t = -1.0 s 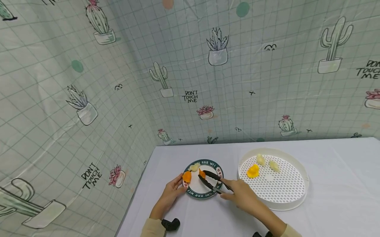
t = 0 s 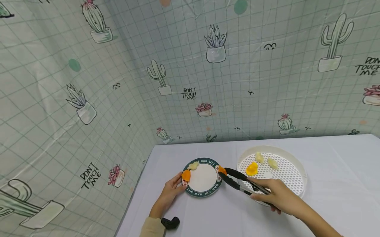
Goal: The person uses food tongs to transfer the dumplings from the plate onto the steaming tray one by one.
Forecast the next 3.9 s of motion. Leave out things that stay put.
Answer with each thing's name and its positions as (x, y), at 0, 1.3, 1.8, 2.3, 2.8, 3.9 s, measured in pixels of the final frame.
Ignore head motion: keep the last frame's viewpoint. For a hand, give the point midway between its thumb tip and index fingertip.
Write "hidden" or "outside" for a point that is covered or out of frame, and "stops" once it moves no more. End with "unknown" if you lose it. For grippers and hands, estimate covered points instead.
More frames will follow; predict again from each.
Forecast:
black-tipped metal tongs: (247, 186) (282, 191) (280, 190) (279, 185) (255, 177) (222, 164)
orange dumpling: (221, 170) (249, 179) (249, 182) (250, 190) stops
right hand: (248, 185) (281, 188) (280, 189) (280, 183) (255, 176) (225, 162)

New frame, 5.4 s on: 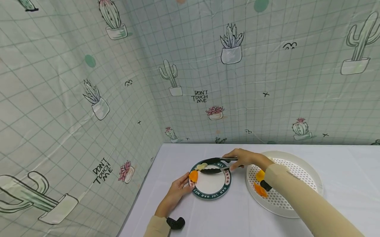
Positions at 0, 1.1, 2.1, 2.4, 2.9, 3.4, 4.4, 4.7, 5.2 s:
black-tipped metal tongs: (224, 165) (226, 164) (246, 166) (257, 166) (277, 169) (282, 172) (272, 164) stops
pale cream dumpling: (201, 167) (204, 166) (221, 166) (230, 165) (244, 171) stops
right hand: (226, 162) (229, 161) (251, 164) (262, 164) (283, 167) (288, 170) (276, 161) stops

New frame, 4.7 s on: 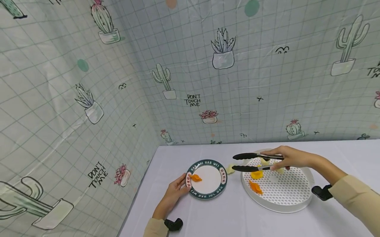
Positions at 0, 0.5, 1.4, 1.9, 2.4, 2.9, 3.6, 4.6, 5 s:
black-tipped metal tongs: (262, 163) (263, 161) (254, 157) (249, 158) (250, 160) (247, 162) stops
pale cream dumpling: (231, 169) (231, 169) (231, 169) (231, 169) (231, 169) (231, 169) (231, 167) (228, 166) (223, 164)
right hand: (265, 160) (267, 159) (257, 154) (251, 154) (252, 158) (247, 158) (248, 161) stops

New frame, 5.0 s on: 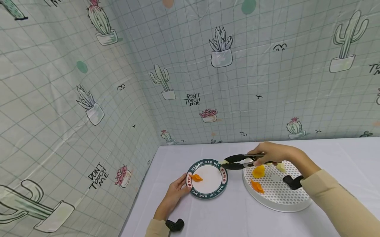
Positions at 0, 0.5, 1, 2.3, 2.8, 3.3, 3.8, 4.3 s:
black-tipped metal tongs: (247, 161) (255, 162) (276, 165) (302, 180) (299, 177) (268, 169) (234, 171) (219, 178)
pale cream dumpling: (224, 162) (229, 160) (245, 160) (270, 178) (267, 181) stops
right hand: (250, 160) (261, 160) (284, 163) (306, 179) (305, 175) (275, 167) (239, 169) (222, 175)

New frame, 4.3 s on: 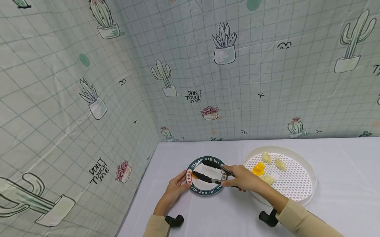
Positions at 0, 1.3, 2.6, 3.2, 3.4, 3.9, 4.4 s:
black-tipped metal tongs: (219, 176) (214, 181) (253, 179) (284, 179) (291, 179) (298, 181) (298, 181)
orange dumpling: (194, 175) (197, 173) (231, 167) (258, 164) (265, 166) (274, 169) (274, 172)
right hand: (222, 173) (217, 181) (257, 181) (289, 180) (296, 181) (303, 182) (302, 182)

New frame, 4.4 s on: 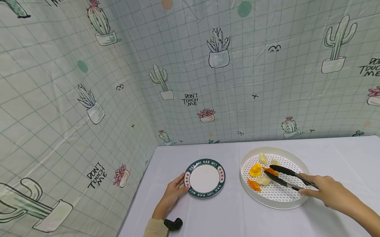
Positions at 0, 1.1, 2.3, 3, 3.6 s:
black-tipped metal tongs: (294, 180) (245, 177) (214, 184) stops
right hand: (298, 181) (249, 179) (219, 182) (216, 185) (217, 186)

